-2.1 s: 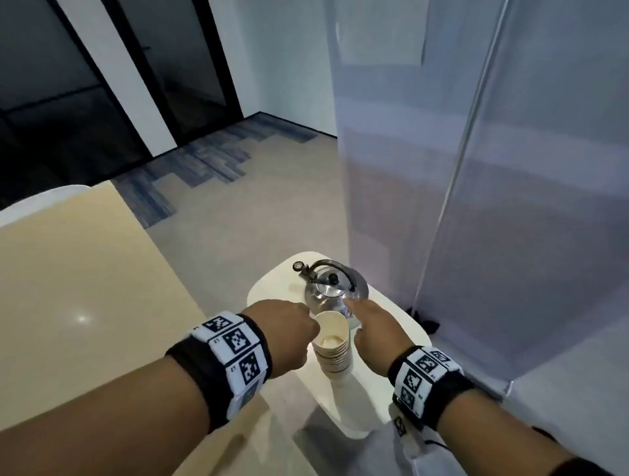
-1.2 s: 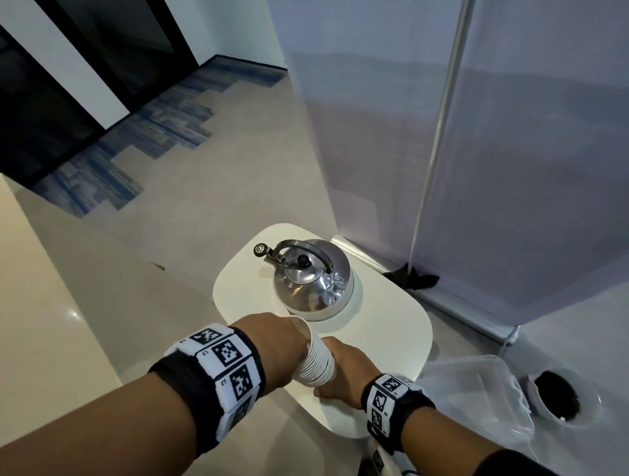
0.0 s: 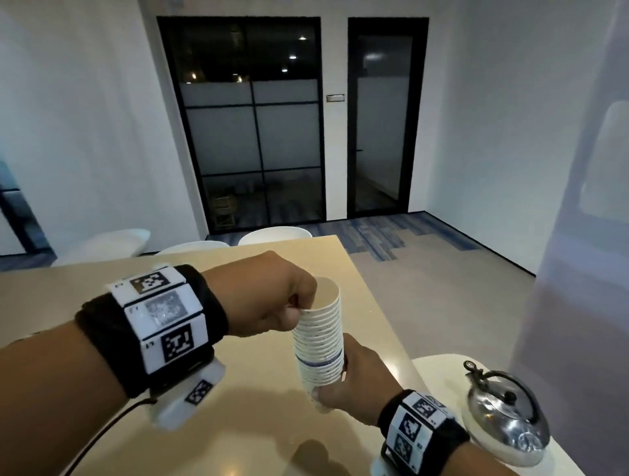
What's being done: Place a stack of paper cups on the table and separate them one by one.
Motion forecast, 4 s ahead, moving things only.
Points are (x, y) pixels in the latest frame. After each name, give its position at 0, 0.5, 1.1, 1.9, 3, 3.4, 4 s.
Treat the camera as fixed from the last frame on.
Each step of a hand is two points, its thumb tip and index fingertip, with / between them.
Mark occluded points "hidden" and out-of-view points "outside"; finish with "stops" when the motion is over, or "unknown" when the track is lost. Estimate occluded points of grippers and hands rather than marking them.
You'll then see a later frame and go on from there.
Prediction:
stack of paper cups: (319, 343) (208, 395) (210, 391) (196, 386) (204, 362) (200, 358) (218, 361)
dotted white paper cup: hidden hidden hidden (203, 327) (230, 300) stops
left hand: (294, 310)/(301, 314) (193, 374)/(182, 373) (207, 367)/(204, 329) (223, 332)/(212, 319) (224, 325)/(213, 319) (217, 324)/(212, 317) (241, 320)/(229, 316)
right hand: (315, 389)/(320, 354) (196, 443)/(219, 398) (212, 444)/(233, 390) (220, 329)/(218, 340) (239, 300)/(235, 302) (232, 291)/(225, 283) (246, 281)/(243, 289)

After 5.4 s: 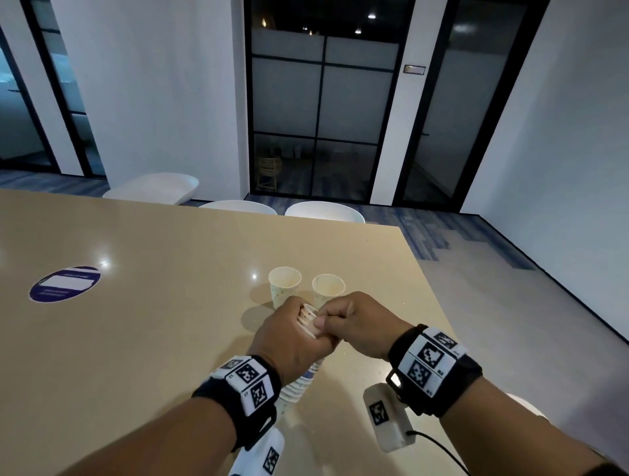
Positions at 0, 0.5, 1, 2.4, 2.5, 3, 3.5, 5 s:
stack of paper cups: (300, 373) (301, 375) (302, 378) (347, 378) (346, 380) (338, 378) (308, 412) (183, 437)
dotted white paper cup: (312, 316) (367, 273) (367, 298) (372, 295) stops
dotted white paper cup: hidden hidden hidden (406, 288) (422, 285) (412, 304) stops
dotted white paper cup: hidden hidden hidden hidden hidden hidden (349, 337) (341, 321)
left hand: (338, 333)/(316, 319) (337, 331)/(312, 312) (340, 338)/(317, 325) (387, 335)/(361, 326) (385, 338)/(358, 328) (376, 339)/(350, 326) (355, 373)/(330, 353) (232, 383)/(209, 366)
right hand: (314, 321)/(314, 335) (384, 260)/(381, 271) (373, 297)/(371, 295) (431, 271)/(423, 283) (440, 275)/(435, 284) (418, 297)/(421, 290) (365, 318)/(360, 331) (259, 289)/(257, 302)

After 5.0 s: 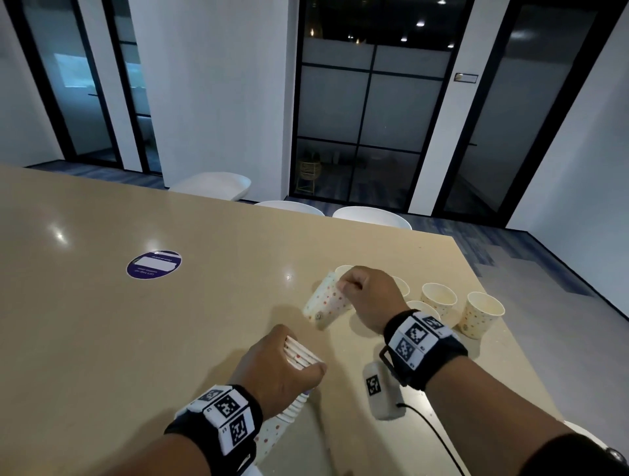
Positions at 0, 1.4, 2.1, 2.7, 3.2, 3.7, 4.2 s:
stack of paper cups: (283, 404) (330, 409) (315, 409) (322, 399) (322, 385) (331, 385) (304, 409)
dotted white paper cup: (327, 299) (320, 311) stops
dotted white paper cup: hidden (374, 314) (354, 325) (360, 318) stops
dotted white paper cup: hidden hidden hidden (343, 345) (403, 347) (403, 363) (403, 363)
dotted white paper cup: hidden hidden hidden hidden hidden (359, 350) (344, 347)
left hand: (326, 363)/(301, 346) (375, 376)/(344, 345) (354, 380)/(327, 359) (364, 368)/(339, 357) (364, 364)/(336, 336) (380, 375)/(360, 351) (345, 377)/(324, 354)
right hand: (342, 282)/(343, 293) (396, 307)/(397, 316) (356, 319)/(358, 311) (348, 341)/(352, 357) (408, 345)/(409, 352) (359, 355)/(363, 368) (363, 318)/(366, 341)

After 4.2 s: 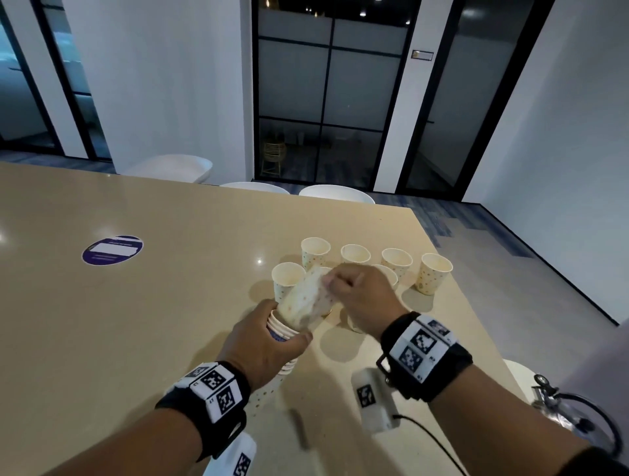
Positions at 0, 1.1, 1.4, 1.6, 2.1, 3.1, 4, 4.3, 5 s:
stack of paper cups: (274, 363) (265, 364) (280, 371) (281, 368) (265, 372) (172, 400) (214, 385) (231, 382) (225, 411)
dotted white paper cup: hidden (280, 328) (298, 333) (306, 331) (355, 331) (363, 326) stops
dotted white paper cup: hidden hidden hidden hidden hidden (239, 301) (253, 308) stops
blue and orange paper cup: hidden hidden hidden hidden hidden (194, 367) (232, 361) (244, 357) (272, 353)
left hand: (311, 331)/(291, 314) (312, 356)/(292, 324) (326, 359)/(310, 329) (323, 358)/(308, 330) (304, 364)/(279, 325) (217, 375)/(190, 354) (256, 390)/(244, 370) (278, 380)/(256, 356) (270, 412)/(230, 385)
right hand: (325, 277)/(328, 297) (282, 336)/(281, 349) (302, 334)/(305, 349) (313, 328)/(312, 344) (364, 333)/(363, 335) (242, 294)/(247, 306) (227, 372)/(226, 388) (246, 364)/(243, 376) (276, 358)/(277, 353)

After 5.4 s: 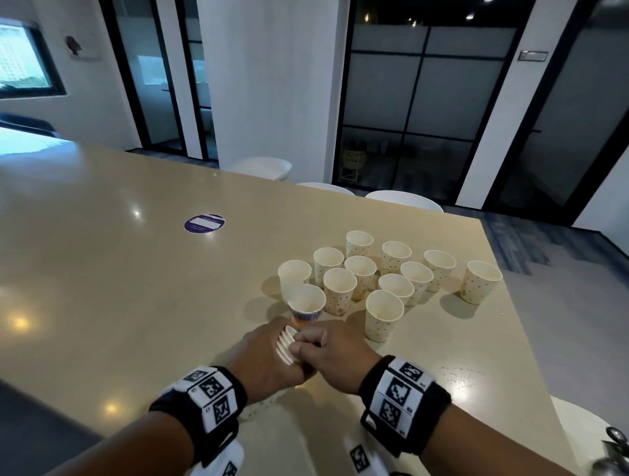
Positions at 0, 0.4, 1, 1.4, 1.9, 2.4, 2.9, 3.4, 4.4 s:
stack of paper cups: (278, 353) (284, 359) (277, 363) (234, 354) (187, 341) (193, 334) (195, 339) (204, 348) (221, 357)
dotted white paper cup: (293, 342) (327, 327) (343, 331) (348, 323) stops
dotted white paper cup: hidden hidden hidden (251, 342) (213, 329) (218, 319) (246, 298) (260, 303) (260, 303)
dotted white paper cup: hidden hidden hidden hidden hidden hidden hidden (211, 339) (285, 343)
left hand: (315, 364)/(303, 350) (319, 370)/(299, 338) (308, 379)/(283, 347) (272, 371)/(250, 354) (217, 357)/(206, 335) (223, 337)/(216, 323) (221, 345)/(211, 319) (228, 372)/(228, 341) (244, 380)/(236, 334)
right hand: (289, 346)/(293, 359) (346, 309)/(357, 329) (339, 325)/(346, 322) (245, 348)/(251, 364) (202, 326)/(203, 335) (210, 318)/(208, 332) (248, 298)/(248, 294) (212, 329)/(219, 353) (288, 344)/(291, 335)

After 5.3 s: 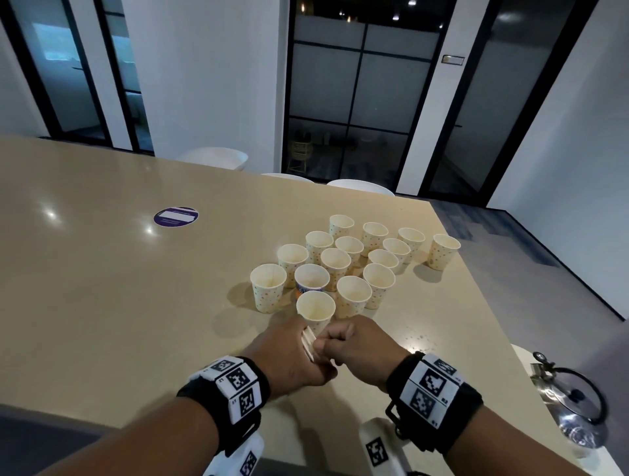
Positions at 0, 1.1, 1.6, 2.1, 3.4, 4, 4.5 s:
stack of paper cups: (303, 348) (314, 365) (269, 354) hidden hidden hidden hidden
dotted white paper cup: (313, 343) (348, 334) (360, 323) stops
dotted white paper cup: hidden hidden (280, 340) (257, 317) (266, 315) stops
dotted white paper cup: hidden hidden hidden (226, 362) (299, 352) stops
left hand: (334, 367)/(323, 336) (344, 381)/(318, 332) (293, 370)/(270, 344) (252, 383)/(220, 346) (300, 419)/(274, 400) (421, 467)/(394, 427) (462, 412)/(455, 356)
right hand: (316, 345)/(321, 359) (341, 340)/(348, 346) (285, 336)/(287, 350) (271, 320)/(263, 319) (311, 368)/(309, 358) (440, 408)/(428, 399) (463, 375)/(457, 370)

